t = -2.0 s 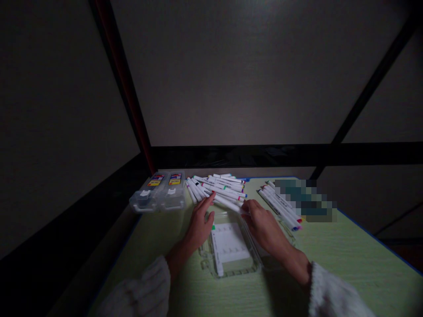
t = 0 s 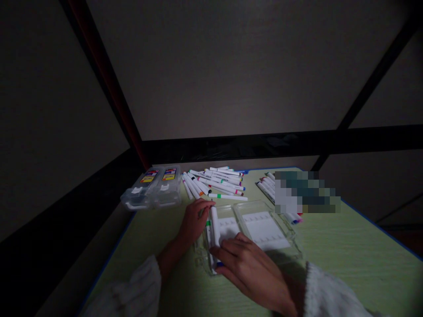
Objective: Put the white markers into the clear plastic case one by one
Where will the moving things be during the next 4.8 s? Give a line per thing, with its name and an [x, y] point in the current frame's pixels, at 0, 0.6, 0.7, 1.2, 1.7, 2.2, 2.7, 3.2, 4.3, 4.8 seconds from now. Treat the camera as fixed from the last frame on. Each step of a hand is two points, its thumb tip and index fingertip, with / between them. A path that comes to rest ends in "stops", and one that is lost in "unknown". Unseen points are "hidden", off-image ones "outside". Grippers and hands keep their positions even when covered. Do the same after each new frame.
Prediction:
left hand: [208, 207]/[217, 205] [208, 209]/[217, 210] [207, 210]/[216, 211] [206, 211]/[214, 215] [206, 212]/[213, 216] [204, 213]/[211, 218] [205, 212]/[212, 217] [206, 212]/[213, 215] [206, 210]/[217, 211] [205, 209]/[216, 210]
right hand: [217, 270]/[213, 260] [218, 273]/[212, 267] [218, 272]/[212, 266] [218, 272]/[213, 264] [222, 282]/[220, 267] [221, 283]/[220, 269] [220, 281]/[217, 269] [220, 282]/[215, 267] [219, 280]/[218, 271] [216, 274]/[215, 265]

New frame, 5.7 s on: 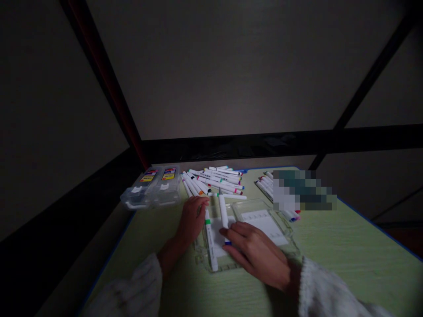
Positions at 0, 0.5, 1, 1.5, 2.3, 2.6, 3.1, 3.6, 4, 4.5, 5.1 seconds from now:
white marker with blue end: [224, 218] [241, 199] [257, 191] [266, 190] [274, 192] [274, 192] [277, 192] stops
right hand: [225, 247]/[219, 238] [239, 222]/[234, 216] [254, 209]/[248, 203] [266, 209]/[258, 206] [277, 208]/[270, 206] [279, 207]/[271, 204] [280, 206]/[276, 205] [280, 207]/[279, 208] [281, 208]/[280, 208] [280, 207]/[278, 205] [280, 207]/[280, 204]

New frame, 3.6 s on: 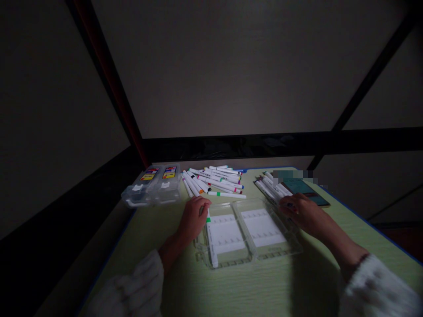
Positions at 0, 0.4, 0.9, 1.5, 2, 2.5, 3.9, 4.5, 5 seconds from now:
right hand: [281, 205]/[280, 206] [282, 206]/[281, 207] [281, 205]/[279, 204] [281, 205]/[281, 203] [279, 203]/[278, 199] [261, 207]/[258, 203] [250, 214]/[246, 205] [246, 215]/[244, 206] [247, 214]/[247, 201]

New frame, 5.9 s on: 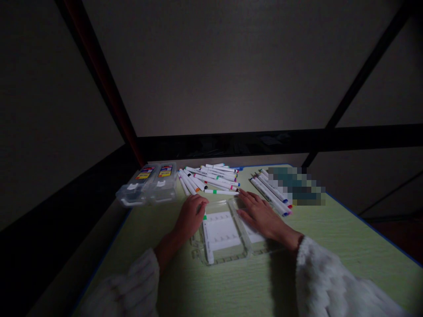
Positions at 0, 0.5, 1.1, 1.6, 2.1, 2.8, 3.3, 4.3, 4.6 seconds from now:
right hand: [239, 210]/[236, 195] [240, 211]/[236, 197] [239, 210]/[237, 198] [240, 210]/[237, 199] [240, 210]/[237, 198] [239, 211]/[237, 197] [238, 208]/[237, 197] [236, 204]/[235, 201] [238, 201]/[235, 202]

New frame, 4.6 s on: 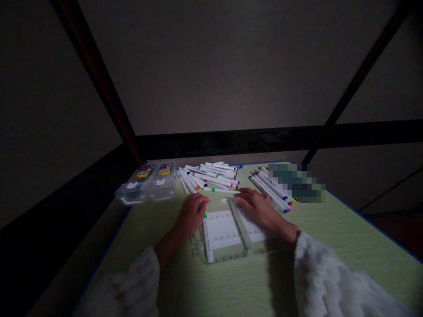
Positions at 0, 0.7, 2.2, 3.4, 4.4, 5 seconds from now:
white marker with green band: [222, 190] [223, 189] [229, 190] [226, 191] [221, 199] [220, 201]
left hand: [206, 203]/[210, 206] [206, 203]/[210, 205] [205, 203]/[210, 205] [203, 205]/[207, 182] [204, 204]/[207, 184] [204, 204]/[207, 185]
right hand: [237, 198]/[234, 199] [238, 200]/[235, 200] [244, 195]/[243, 193] [240, 205]/[237, 206] [235, 213]/[232, 216] [233, 216]/[230, 220]

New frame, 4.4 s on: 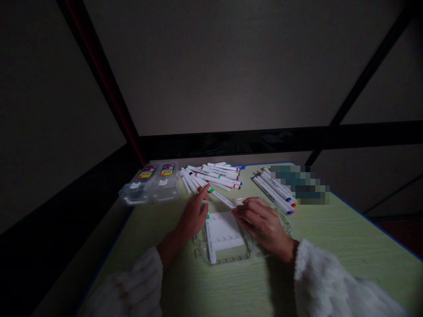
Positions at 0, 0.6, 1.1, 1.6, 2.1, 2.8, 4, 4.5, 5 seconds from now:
white marker with green band: [223, 200] [222, 202] [220, 207] [219, 212] [218, 215] [215, 218] [215, 221] [215, 224] [214, 228]
left hand: [206, 205]/[209, 185] [206, 205]/[209, 186] [205, 204]/[209, 187] [204, 203]/[211, 192] [205, 202]/[211, 192] [204, 202]/[209, 192] [204, 202]/[210, 199] [207, 200]/[211, 201] [208, 202]/[211, 203]
right hand: [237, 215]/[234, 217] [236, 218]/[232, 221] [231, 224]/[229, 226] [224, 234]/[218, 222] [223, 239]/[218, 232] [222, 246]/[216, 237] [222, 251]/[216, 240] [218, 255]/[217, 245] [213, 257]/[221, 259]

